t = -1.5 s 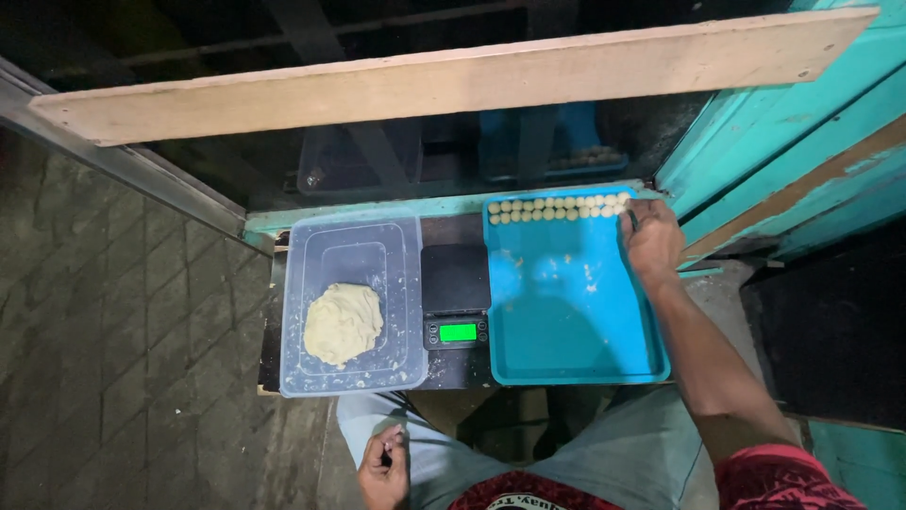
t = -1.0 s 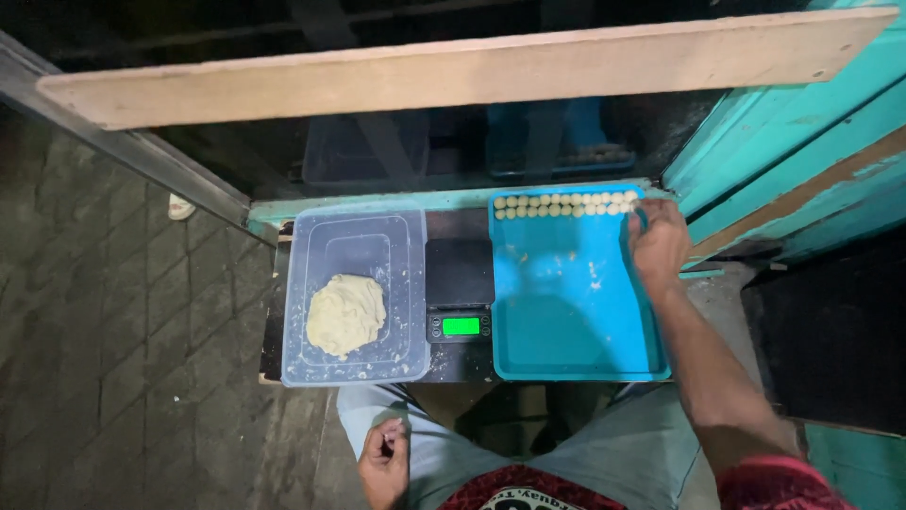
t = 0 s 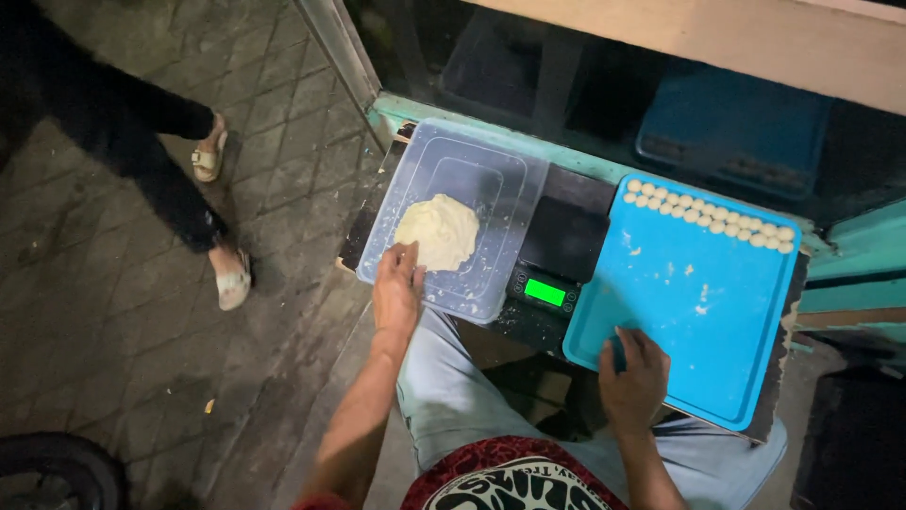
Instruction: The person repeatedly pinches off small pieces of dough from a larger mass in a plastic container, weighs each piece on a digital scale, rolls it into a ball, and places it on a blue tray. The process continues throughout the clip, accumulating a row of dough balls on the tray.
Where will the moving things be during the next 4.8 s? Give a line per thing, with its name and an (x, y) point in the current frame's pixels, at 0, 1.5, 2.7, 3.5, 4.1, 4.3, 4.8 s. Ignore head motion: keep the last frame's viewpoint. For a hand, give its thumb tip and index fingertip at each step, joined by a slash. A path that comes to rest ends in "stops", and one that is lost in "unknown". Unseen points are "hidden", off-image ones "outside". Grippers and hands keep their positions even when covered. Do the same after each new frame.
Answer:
small piece of dough: hidden (529, 367) (560, 244) stops
left hand: (418, 267)/(413, 241) (526, 371)/(522, 367) (439, 303)/(429, 302) (406, 258)/(405, 252) (555, 240)/(551, 234) (565, 246)/(565, 242) (509, 313)/(503, 318)
right hand: (610, 344)/(621, 329) (532, 375)/(530, 362) (529, 390)/(522, 382) (535, 399)/(536, 394) (539, 394)/(540, 398) (542, 395)/(543, 398) (545, 403)/(540, 406)

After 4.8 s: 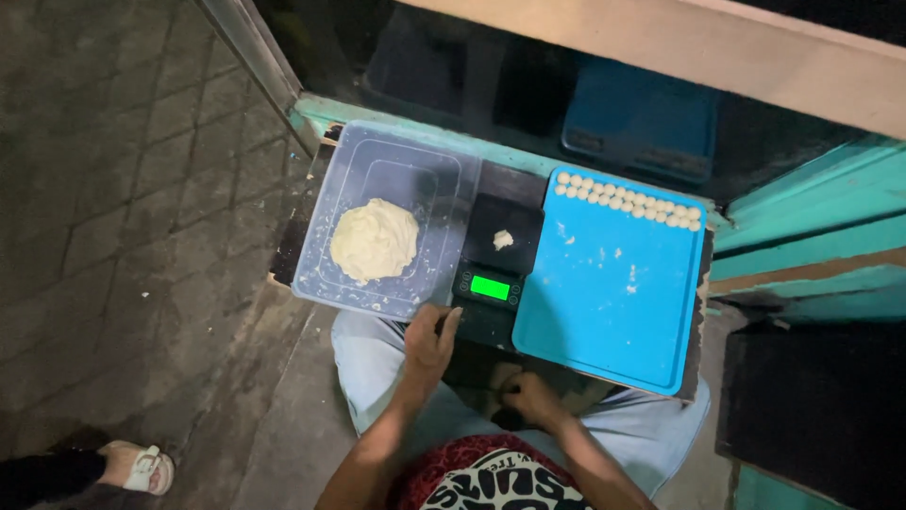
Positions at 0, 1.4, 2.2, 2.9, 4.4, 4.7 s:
small piece of dough: (503, 239) (486, 308) (489, 369) (479, 367) hidden hidden
left hand: (457, 311)/(451, 316) (462, 338)/(458, 318) (479, 365)/(485, 363) (477, 367)/(479, 356) (462, 331)/(482, 294) (448, 335)/(489, 304)
right hand: (500, 394)/(495, 398) (494, 300)/(495, 300) (495, 366)/(488, 364) (485, 382)/(483, 367) (452, 398)/(467, 348) (428, 411)/(429, 348)

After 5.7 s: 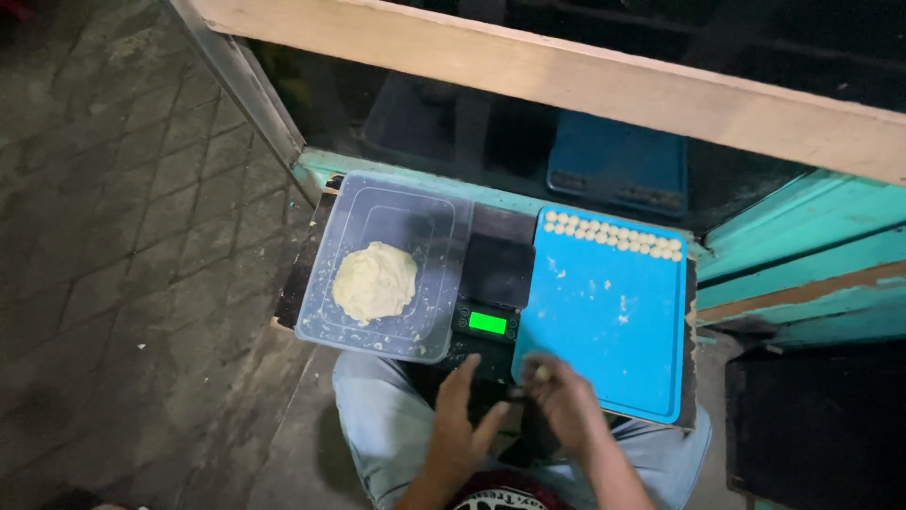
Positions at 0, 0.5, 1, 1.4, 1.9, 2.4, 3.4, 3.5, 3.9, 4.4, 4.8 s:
small piece of dough: (541, 373) (546, 235) stops
small piece of dough: hidden hidden hidden hidden hidden hidden (343, 299) (343, 301) (462, 357) (478, 374) (481, 348)
left hand: (500, 408)/(473, 362) (421, 405)/(407, 372) (416, 402)/(402, 371) (415, 403)/(406, 378) (365, 332)/(348, 318) (363, 302)/(337, 287) (343, 298)/(340, 292) (343, 300)/(339, 293) (452, 357)/(446, 341) (466, 379)/(471, 371) (445, 374)/(468, 374)
right hand: (543, 357)/(529, 359) (581, 238)/(567, 243) (576, 234)/(561, 244) (578, 237)/(559, 244) (578, 305)/(585, 301) (578, 322)/(585, 312) (577, 319)/(583, 312) (577, 317)/(584, 310) (500, 363)/(496, 353) (471, 381)/(471, 369) (478, 344)/(474, 339)

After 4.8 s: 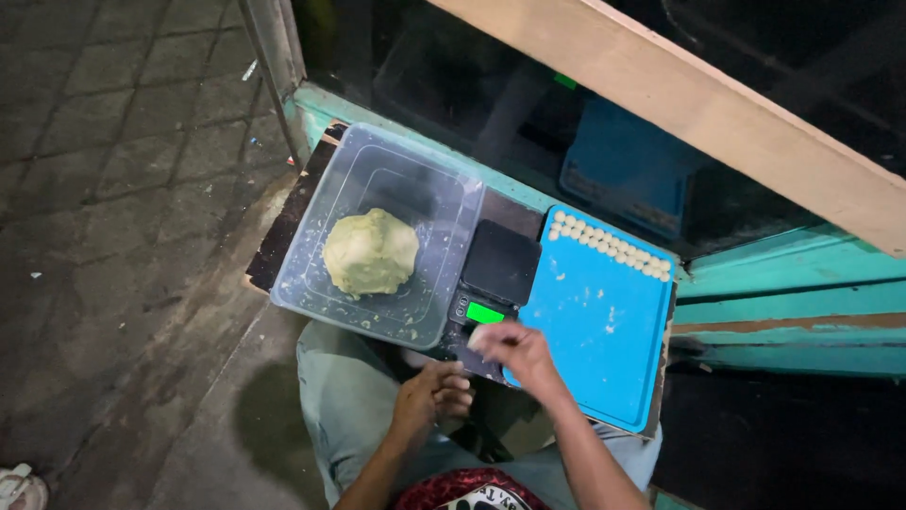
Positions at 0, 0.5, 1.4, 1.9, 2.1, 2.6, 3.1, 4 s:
small piece of dough: (476, 341) (494, 261) (497, 265) (497, 265) (497, 265) (496, 261) (510, 264) (523, 282)
left hand: (439, 365)/(461, 368) (435, 363)/(452, 367) (441, 372)/(434, 375) (399, 348)/(405, 361) (415, 345)/(414, 358) (420, 344)/(419, 358) (476, 300)/(490, 282) (513, 282)/(517, 277)
right hand: (483, 340)/(479, 334) (505, 276)/(498, 265) (389, 276)/(399, 270) (393, 321)/(403, 329) (435, 316)/(437, 321) (506, 264)/(505, 262) (488, 400)/(479, 395) (538, 376)/(541, 359)

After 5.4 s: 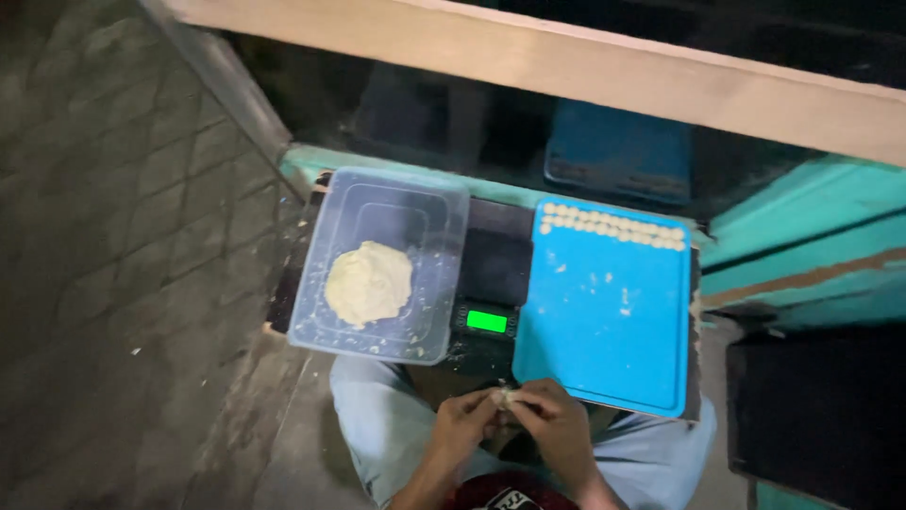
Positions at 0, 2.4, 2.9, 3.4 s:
left hand: (499, 393)/(508, 393) (498, 352)/(522, 326) (513, 396)/(511, 376) (496, 389)/(505, 380)
right hand: (512, 402)/(510, 397) (479, 444)/(467, 378) (495, 398)/(490, 340) (492, 390)/(490, 342)

